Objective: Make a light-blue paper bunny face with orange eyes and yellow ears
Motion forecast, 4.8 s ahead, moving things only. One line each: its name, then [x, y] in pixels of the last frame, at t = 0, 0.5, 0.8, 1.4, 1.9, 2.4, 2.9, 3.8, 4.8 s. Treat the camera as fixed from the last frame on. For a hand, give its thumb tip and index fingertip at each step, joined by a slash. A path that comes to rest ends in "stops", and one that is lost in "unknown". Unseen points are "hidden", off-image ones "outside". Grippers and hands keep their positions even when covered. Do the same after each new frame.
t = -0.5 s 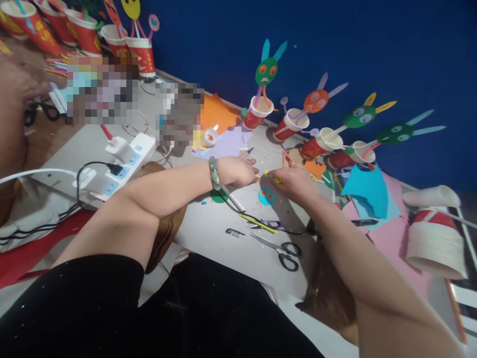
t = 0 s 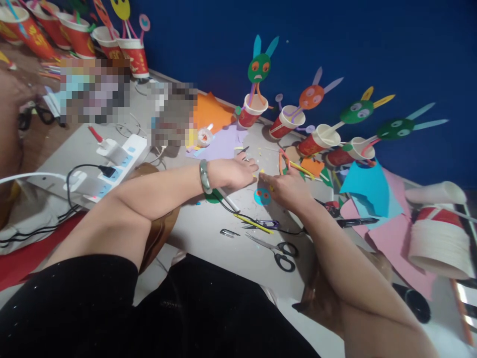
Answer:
yellow glue stick: [272, 187] [277, 192] [277, 194] [276, 195] [277, 194] [276, 195] [277, 195] [297, 173] [275, 176]
left hand: [244, 179]/[246, 185] [244, 177]/[243, 186] [248, 172]/[250, 181] [251, 171]/[259, 175] [252, 172]/[258, 175] [251, 172]/[257, 176] [251, 174]/[256, 180] [245, 171]/[258, 175] [245, 170]/[259, 173]
right hand: [270, 184]/[260, 176] [273, 187]/[262, 176] [273, 188]/[261, 180] [271, 189]/[261, 178] [271, 188]/[261, 181] [271, 190]/[261, 183] [271, 190]/[261, 182] [289, 171]/[283, 161] [272, 177]/[270, 172]

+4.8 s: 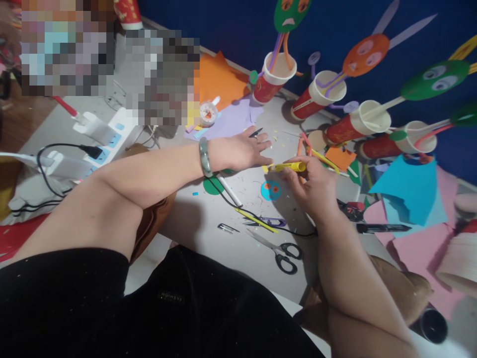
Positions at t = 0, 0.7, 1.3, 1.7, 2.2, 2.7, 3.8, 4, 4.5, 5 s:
yellow glue stick: [289, 167] [286, 165] [295, 163] [289, 162] [289, 162] [293, 161] [293, 160] [289, 160] [296, 159] [284, 163]
left hand: [254, 157]/[270, 162] [255, 159]/[269, 161] [254, 157]/[269, 160] [253, 157]/[269, 160] [252, 157]/[269, 160] [251, 157]/[270, 160] [254, 155]/[270, 159] [254, 156]/[269, 159] [255, 156]/[269, 160] [246, 165]/[267, 162]
right hand: [285, 168]/[284, 161] [280, 169]/[279, 159] [287, 165]/[291, 153] [279, 166]/[280, 155] [281, 163]/[283, 152] [284, 162]/[287, 151] [285, 159]/[289, 150] [281, 160]/[283, 152] [286, 160]/[291, 149] [273, 166]/[276, 155]

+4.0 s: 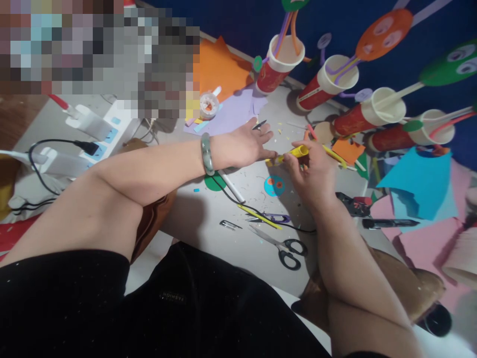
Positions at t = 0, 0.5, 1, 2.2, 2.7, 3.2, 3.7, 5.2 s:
yellow glue stick: [294, 154] [302, 153] [290, 157] [294, 156] [292, 155] [287, 155] [378, 148] outside
yellow paper ear: [277, 162] [277, 162] [277, 162] hidden hidden hidden [279, 142] [297, 139]
left hand: [257, 151]/[273, 154] [259, 151]/[273, 154] [248, 160]/[271, 157] [252, 174]/[272, 157] [249, 164]/[272, 155] [249, 156]/[269, 155] [255, 148]/[269, 152] [290, 129]/[285, 134]
right hand: [286, 155]/[288, 146] [292, 154]/[297, 143] [278, 160]/[280, 149] [281, 158]/[285, 148] [278, 158]/[282, 148] [274, 159]/[278, 153] [379, 139]/[380, 142] outside

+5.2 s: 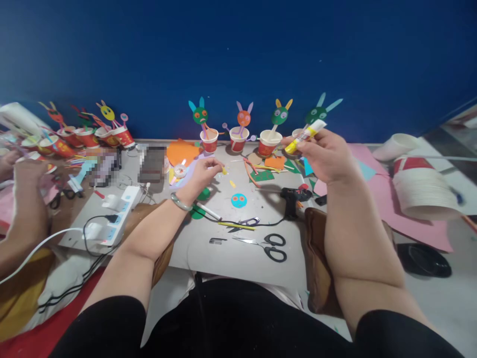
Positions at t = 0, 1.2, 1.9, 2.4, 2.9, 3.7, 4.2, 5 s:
yellow glue stick: [306, 136] [269, 171] stops
light-blue paper face with orange eyes: [238, 200] [238, 200] [240, 200] [240, 199] [240, 200] [241, 201] [240, 198] [244, 191]
yellow paper ear: [224, 171] [233, 184] [253, 170] [267, 156] [284, 147] [256, 182] [245, 195] [246, 184]
left hand: [222, 168]/[222, 170] [231, 183]/[233, 185] [238, 198]/[235, 190] [236, 204]/[233, 196] [236, 204]/[237, 196] [236, 203]/[239, 199] [234, 200]/[240, 196] [243, 189]/[242, 183]
right hand: [290, 146]/[295, 138] [247, 182]/[250, 181] [251, 173]/[256, 175] [264, 158]/[269, 158] [281, 152]/[285, 150] [254, 187]/[257, 184] [244, 201]/[249, 197] [243, 188]/[250, 185]

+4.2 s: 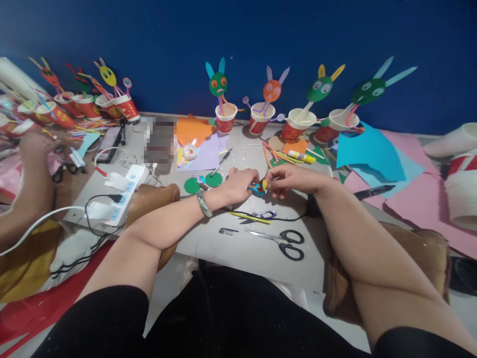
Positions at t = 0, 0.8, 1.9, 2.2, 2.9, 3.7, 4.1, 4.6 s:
light-blue paper face with orange eyes: [256, 187] [263, 179] [264, 178] [263, 180] [262, 182] [261, 179] [259, 181] [242, 144]
yellow paper ear: [265, 185] [268, 172] [264, 161] [263, 163] [262, 166] [260, 165] [260, 165] [234, 130]
left hand: [248, 189]/[256, 184] [262, 177]/[260, 171] [261, 173]/[258, 174] [261, 174]/[258, 175] [260, 176]/[257, 178] [258, 172]/[255, 175] [259, 174]/[255, 175] [240, 138]/[234, 143]
right hand: [263, 191]/[268, 187] [265, 176]/[272, 174] [259, 162]/[269, 166] [258, 164]/[269, 167] [257, 169]/[266, 171] [258, 173]/[264, 171] [254, 173]/[264, 173] [255, 168]/[257, 167]

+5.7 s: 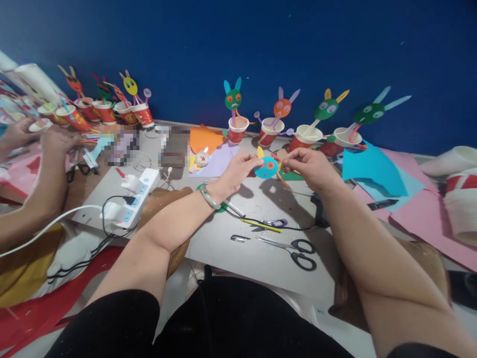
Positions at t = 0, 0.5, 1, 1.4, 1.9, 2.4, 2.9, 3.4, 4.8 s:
yellow paper ear: [260, 152] [265, 160] stops
right hand: [276, 163]/[284, 164] [277, 159]/[284, 157] [272, 160]/[282, 157] [273, 160]/[282, 157] [272, 162]/[282, 157] [269, 166]/[282, 156] [270, 166]/[284, 155] [277, 157]/[283, 154] [277, 158]/[281, 151]

